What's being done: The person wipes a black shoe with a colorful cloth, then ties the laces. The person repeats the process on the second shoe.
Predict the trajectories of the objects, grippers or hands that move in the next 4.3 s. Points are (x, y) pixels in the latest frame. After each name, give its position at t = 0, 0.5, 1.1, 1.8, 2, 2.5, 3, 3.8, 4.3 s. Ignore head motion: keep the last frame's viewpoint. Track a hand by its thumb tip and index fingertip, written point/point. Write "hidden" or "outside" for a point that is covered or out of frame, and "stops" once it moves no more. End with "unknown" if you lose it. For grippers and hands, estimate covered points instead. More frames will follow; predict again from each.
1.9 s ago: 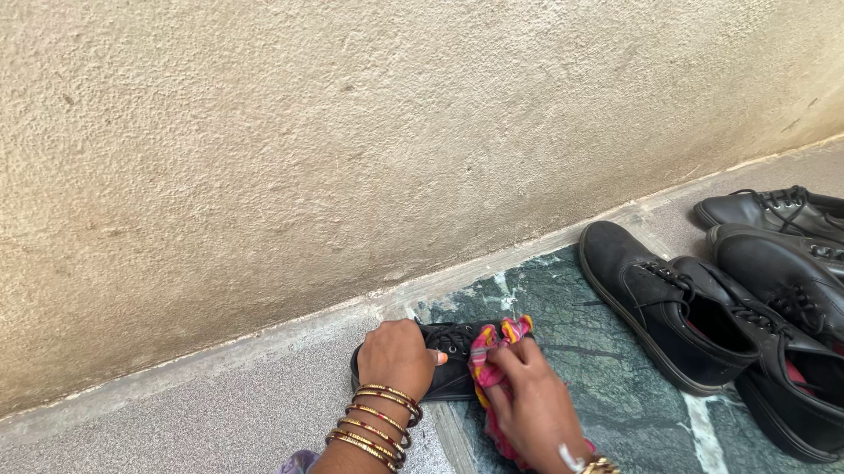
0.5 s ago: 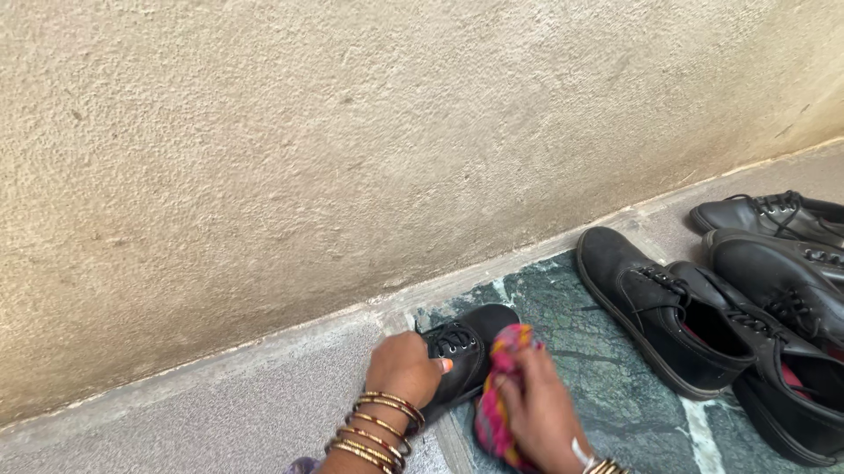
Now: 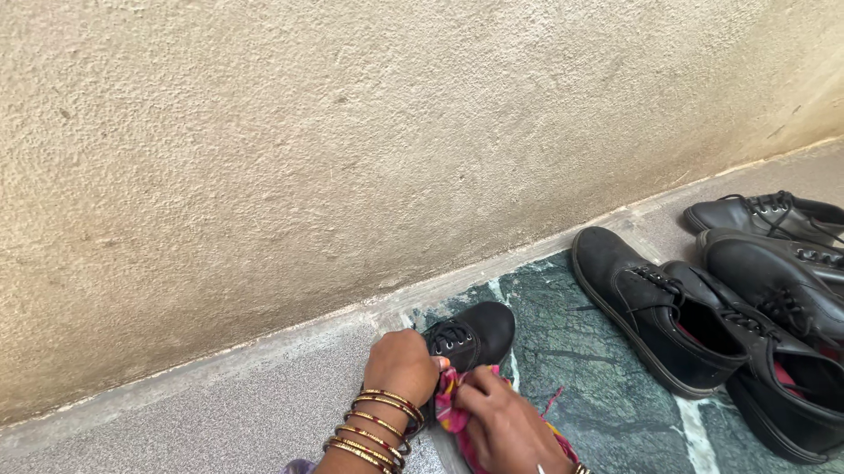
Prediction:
black lace-up shoe: (448, 353) (373, 350) (329, 365) (324, 362) stops
black lace-up shoe: (653, 311) (653, 311) (653, 311) (653, 311) (639, 294) (561, 298) (522, 321) (497, 318) (491, 327)
pink and yellow striped cloth: (462, 411) (576, 374) (553, 393) (596, 405) (605, 399) (528, 405) (687, 326) (504, 398) (623, 362)
left hand: (447, 363)/(418, 363) (378, 334)/(358, 336) (426, 354)/(419, 332) (436, 338)/(415, 309) (437, 336)/(417, 309) (448, 342)/(434, 314) (483, 366)/(479, 332) (445, 332)/(415, 315) (465, 368)/(436, 364)
right hand: (467, 423)/(454, 401) (619, 322)/(619, 318) (557, 334)/(552, 331) (615, 330)/(706, 321) (632, 337)/(702, 329) (522, 347)/(551, 330) (789, 272)/(749, 255) (505, 380)/(488, 356) (670, 312)/(674, 306)

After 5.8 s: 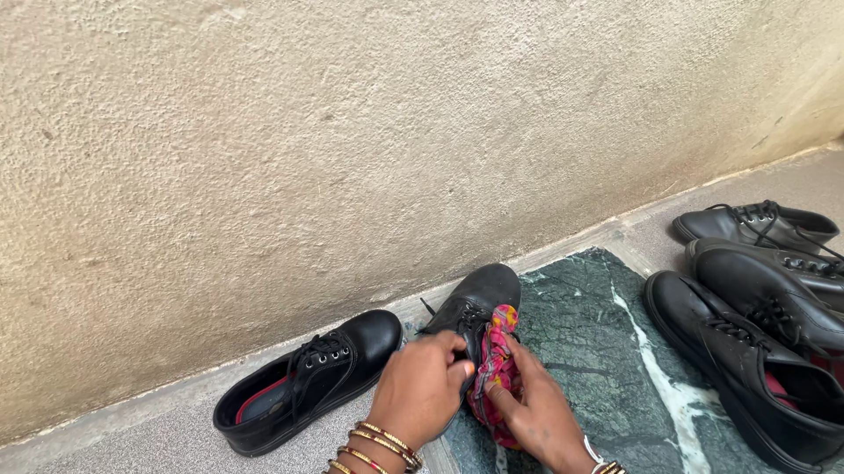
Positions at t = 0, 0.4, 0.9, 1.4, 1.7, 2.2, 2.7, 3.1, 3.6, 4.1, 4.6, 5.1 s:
black lace-up shoe: (464, 329) (467, 335) (469, 336) (466, 336) (467, 336) (469, 342) (464, 345) (466, 345) (460, 347) (460, 350) (460, 347) (466, 345)
pink and yellow striped cloth: (497, 371) (495, 376) (526, 382) (497, 365) (499, 374) (504, 374) (485, 369) (480, 402) (486, 430) (491, 407) (469, 390) (472, 413)
left hand: (469, 370)/(460, 350) (466, 386)/(460, 359) (461, 404)/(460, 374) (461, 391)/(464, 373) (459, 402)/(465, 373) (457, 370)/(460, 358) (415, 369)/(402, 355) stops
right hand: (490, 389)/(509, 334) (485, 395)/(509, 337) (531, 362)/(541, 333) (491, 381)/(510, 333) (497, 376)/(515, 343) (508, 364)/(524, 323) (480, 391)/(491, 353) (442, 443)/(444, 393) (425, 455)/(418, 442) (512, 385)/(517, 366) (464, 411)/(472, 377) (422, 457)/(423, 416)

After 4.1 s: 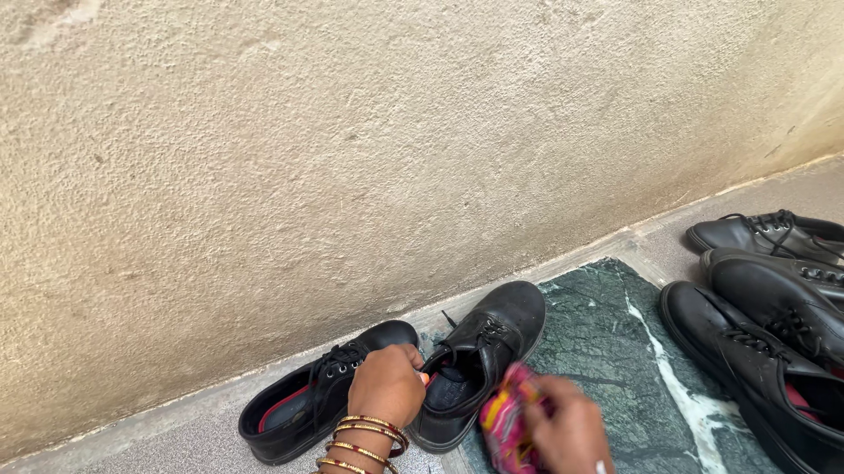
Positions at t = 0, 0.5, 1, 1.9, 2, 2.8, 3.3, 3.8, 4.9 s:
pink and yellow striped cloth: (508, 419) (485, 401) (488, 425) (510, 417) (537, 406) (534, 385) (537, 409) (521, 410) (518, 407)
left hand: (427, 378)/(419, 369) (428, 383)/(416, 371) (426, 379)/(418, 367) (425, 378)/(421, 366) (428, 379)/(421, 362) (472, 398)/(464, 343) (436, 353)/(428, 361) (466, 358)/(471, 346) (453, 358)/(460, 352)
right hand: (529, 397)/(533, 377) (480, 422)/(488, 388) (438, 469)/(439, 427) (541, 405)/(538, 386) (571, 385)/(575, 365) (502, 403)/(526, 367) (545, 355)/(530, 372) (515, 381)/(529, 399) (509, 373)/(522, 395)

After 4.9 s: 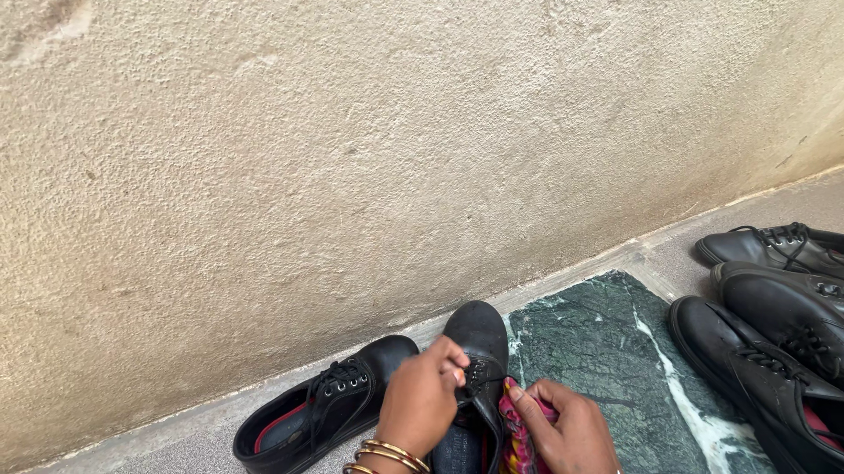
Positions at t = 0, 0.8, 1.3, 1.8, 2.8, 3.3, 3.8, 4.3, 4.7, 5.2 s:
pink and yellow striped cloth: (520, 425) (517, 400) (500, 422) (516, 428) (502, 432) (498, 417) (509, 426) (533, 434) (543, 431) (560, 427)
left hand: (455, 374)/(462, 367) (455, 370)/(459, 355) (417, 309)/(422, 307) (370, 328)/(344, 333) (467, 407)/(457, 364) (456, 396)/(461, 360) (458, 401)/(463, 370) (456, 400)/(462, 370) (465, 416)/(465, 361) (453, 371)/(450, 354)
right hand: (512, 390)/(525, 412) (523, 389)/(534, 357) (487, 415)/(486, 363) (518, 404)/(497, 380) (478, 419)/(508, 398) (504, 403)/(512, 394) (506, 416)/(517, 395) (473, 469)/(471, 438) (509, 450)/(494, 395) (574, 374)/(547, 368)

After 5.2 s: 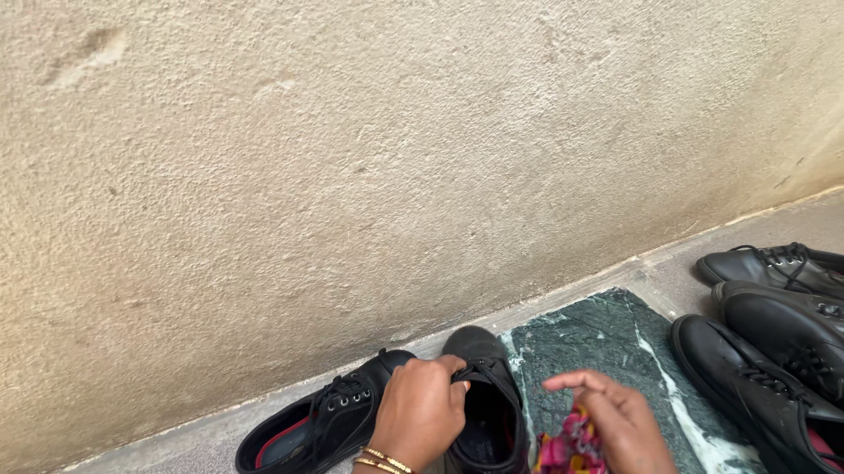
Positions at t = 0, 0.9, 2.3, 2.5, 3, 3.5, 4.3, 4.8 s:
black lace-up shoe: (484, 400) (545, 354) (493, 360) (494, 352) (505, 348) (506, 391) (492, 403) (491, 406)
pink and yellow striped cloth: (570, 446) (577, 427) (569, 423) (561, 423) (551, 435) (547, 424) (539, 404) (536, 406)
left hand: (463, 387)/(459, 370) (478, 380)/(501, 355) (430, 399)/(451, 349) (445, 392)/(461, 355) (456, 404)/(479, 354) (490, 432)/(491, 376) (463, 409)/(475, 374) (468, 409)/(475, 377)
right hand: (584, 393)/(556, 386) (606, 367)/(556, 369) (544, 409)/(553, 356) (536, 418)/(557, 361) (514, 445)/(563, 362) (521, 441)/(529, 453) (534, 401)/(533, 356) (524, 400)/(529, 354)

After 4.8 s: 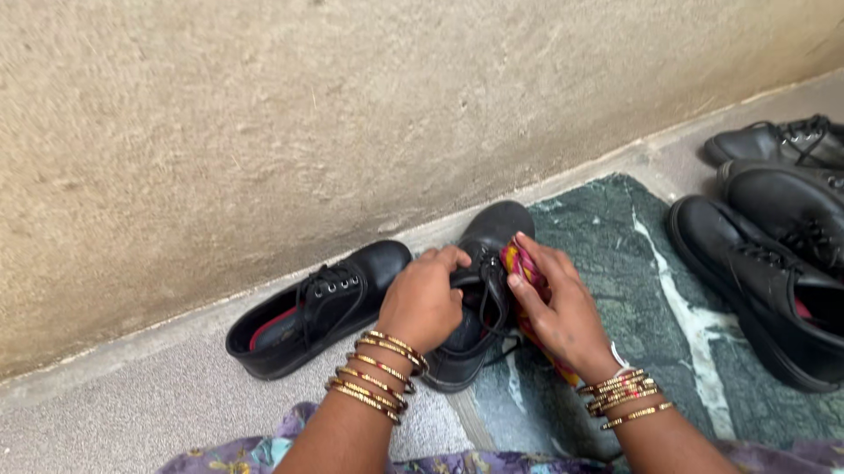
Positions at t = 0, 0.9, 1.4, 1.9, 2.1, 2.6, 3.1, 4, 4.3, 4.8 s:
pink and yellow striped cloth: (527, 287) (524, 310) (524, 309) (526, 309) (530, 310) (515, 273) (564, 304) (596, 299) stops
left hand: (456, 294)/(463, 262) (459, 288)/(468, 257) (460, 289)/(469, 258) (458, 290)/(470, 261) (454, 290)/(466, 260) (464, 295)/(454, 262) (467, 291)/(453, 270) (469, 277)/(463, 272) stops
right hand: (515, 282)/(522, 237) (514, 276)/(514, 236) (514, 275)/(512, 236) (513, 276)/(513, 235) (521, 275)/(519, 240) (516, 269)/(508, 237) (608, 263)/(608, 249) (490, 309)/(518, 314) (485, 317)/(513, 298) (469, 331)/(506, 304)

